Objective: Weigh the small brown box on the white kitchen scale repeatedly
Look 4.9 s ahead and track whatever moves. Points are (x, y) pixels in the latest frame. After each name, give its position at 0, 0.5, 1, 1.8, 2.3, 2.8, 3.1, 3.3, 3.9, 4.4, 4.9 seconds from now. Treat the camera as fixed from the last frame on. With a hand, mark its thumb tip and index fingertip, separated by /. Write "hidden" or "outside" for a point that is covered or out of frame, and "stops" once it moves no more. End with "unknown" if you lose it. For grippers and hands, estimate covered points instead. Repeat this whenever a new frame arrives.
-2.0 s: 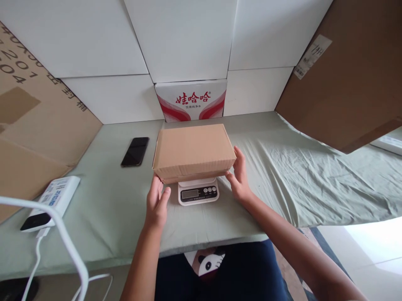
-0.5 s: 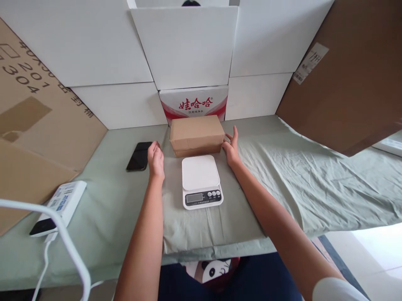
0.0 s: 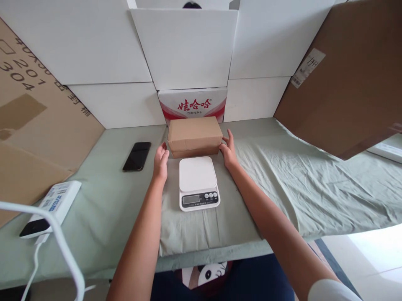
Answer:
small brown cardboard box: (195, 136) (194, 136) (195, 136) (197, 156) (196, 157) (197, 155) (194, 124) (194, 132) (195, 136) (195, 136) (195, 131)
left hand: (168, 150)/(166, 142) (174, 150)/(173, 142) (172, 150)/(174, 142) (164, 194)/(164, 172) (163, 192)/(161, 172) (162, 192)/(162, 171) (162, 151)/(165, 145) (166, 147)/(170, 146) (148, 147)/(153, 141) (166, 147)/(173, 144) (168, 151)/(170, 142)
right hand: (219, 146)/(228, 129) (218, 146)/(225, 130) (212, 149)/(216, 131) (220, 180)/(227, 155) (231, 173)/(238, 150) (223, 176)/(234, 147) (217, 147)/(230, 121) (211, 147)/(220, 126) (226, 142)/(239, 127) (212, 148)/(221, 129) (212, 151)/(225, 127)

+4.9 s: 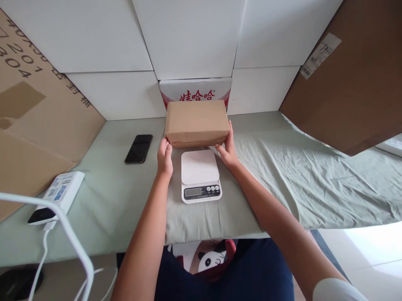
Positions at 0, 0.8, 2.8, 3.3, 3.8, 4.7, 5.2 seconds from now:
small brown cardboard box: (197, 124) (201, 149) (196, 128) (196, 128) (197, 148) (198, 150) (199, 122)
left hand: (170, 143)/(172, 135) (166, 186)/(165, 165) (163, 138)/(169, 136) (168, 139)/(174, 135) (162, 188)/(165, 165) (161, 189)/(161, 166) (170, 142)/(172, 133)
right hand: (215, 145)/(229, 120) (223, 174)/(239, 146) unknown

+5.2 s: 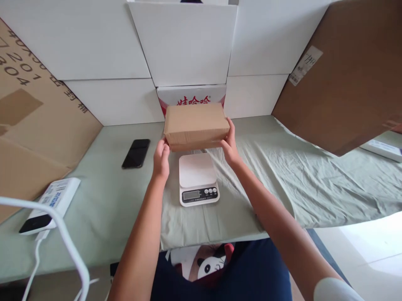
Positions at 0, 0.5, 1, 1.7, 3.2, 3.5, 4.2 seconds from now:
small brown cardboard box: (196, 126) (194, 134) (195, 133) (194, 155) (193, 134) stops
left hand: (168, 145)/(170, 137) (150, 146)/(147, 140) (169, 147)/(174, 142) (163, 193)/(160, 172) (162, 147)/(166, 141) (158, 146)/(163, 141) (168, 149)/(173, 145)
right hand: (219, 139)/(227, 117) (219, 143)/(228, 128) (212, 146)/(218, 128) (224, 176)/(229, 154) (217, 141)/(223, 126) unknown

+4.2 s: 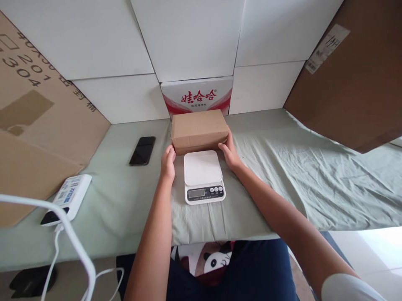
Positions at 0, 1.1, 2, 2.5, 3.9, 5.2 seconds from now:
small brown cardboard box: (200, 131) (203, 151) (197, 130) (199, 132) (200, 152) (200, 131)
left hand: (173, 147)/(178, 143) (164, 188)/(159, 169) (167, 141)/(170, 143) (163, 143)/(166, 140) (152, 192)/(164, 169) (164, 142)/(174, 140)
right hand: (218, 143)/(224, 125) (239, 171)/(255, 144) (216, 141)/(226, 120) unknown

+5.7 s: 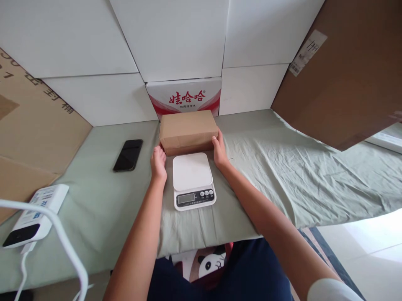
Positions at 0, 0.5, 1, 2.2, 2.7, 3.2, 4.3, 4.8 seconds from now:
small brown cardboard box: (188, 132) (186, 128) (189, 156) (185, 125) (186, 132) (188, 129) (187, 157) (188, 157)
left hand: (155, 146)/(163, 141) (151, 158)/(156, 146) (151, 196)/(155, 177) (156, 143)/(158, 137) (147, 145)/(150, 140) (161, 148)/(164, 139) (153, 196)/(152, 175) (141, 199)/(133, 176)
right hand: (214, 136)/(215, 126) (210, 154)/(220, 128) (219, 180)/(226, 152) (211, 134)/(216, 114) (216, 134)/(221, 120) (211, 140)/(219, 119) (219, 180)/(227, 149) (228, 176)/(237, 146)

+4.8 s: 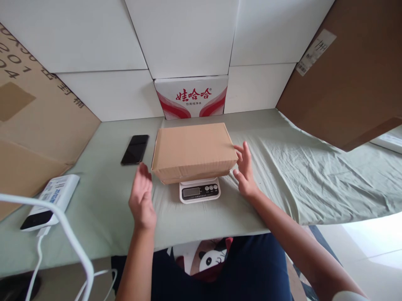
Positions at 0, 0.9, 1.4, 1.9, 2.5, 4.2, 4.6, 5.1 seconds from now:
left hand: (150, 189)/(141, 168) (147, 178)/(154, 162) (146, 179)/(156, 164) (150, 178)/(160, 169) (155, 176)/(162, 176) (158, 179)/(162, 179) (156, 174)/(162, 175) (151, 174)/(162, 168)
right hand: (234, 171)/(243, 142) (238, 153)/(239, 139) (234, 153)/(233, 142) (234, 153)/(232, 144) (234, 152)/(230, 148) (232, 154)/(229, 160) (231, 152)/(230, 160) (232, 151)/(232, 161)

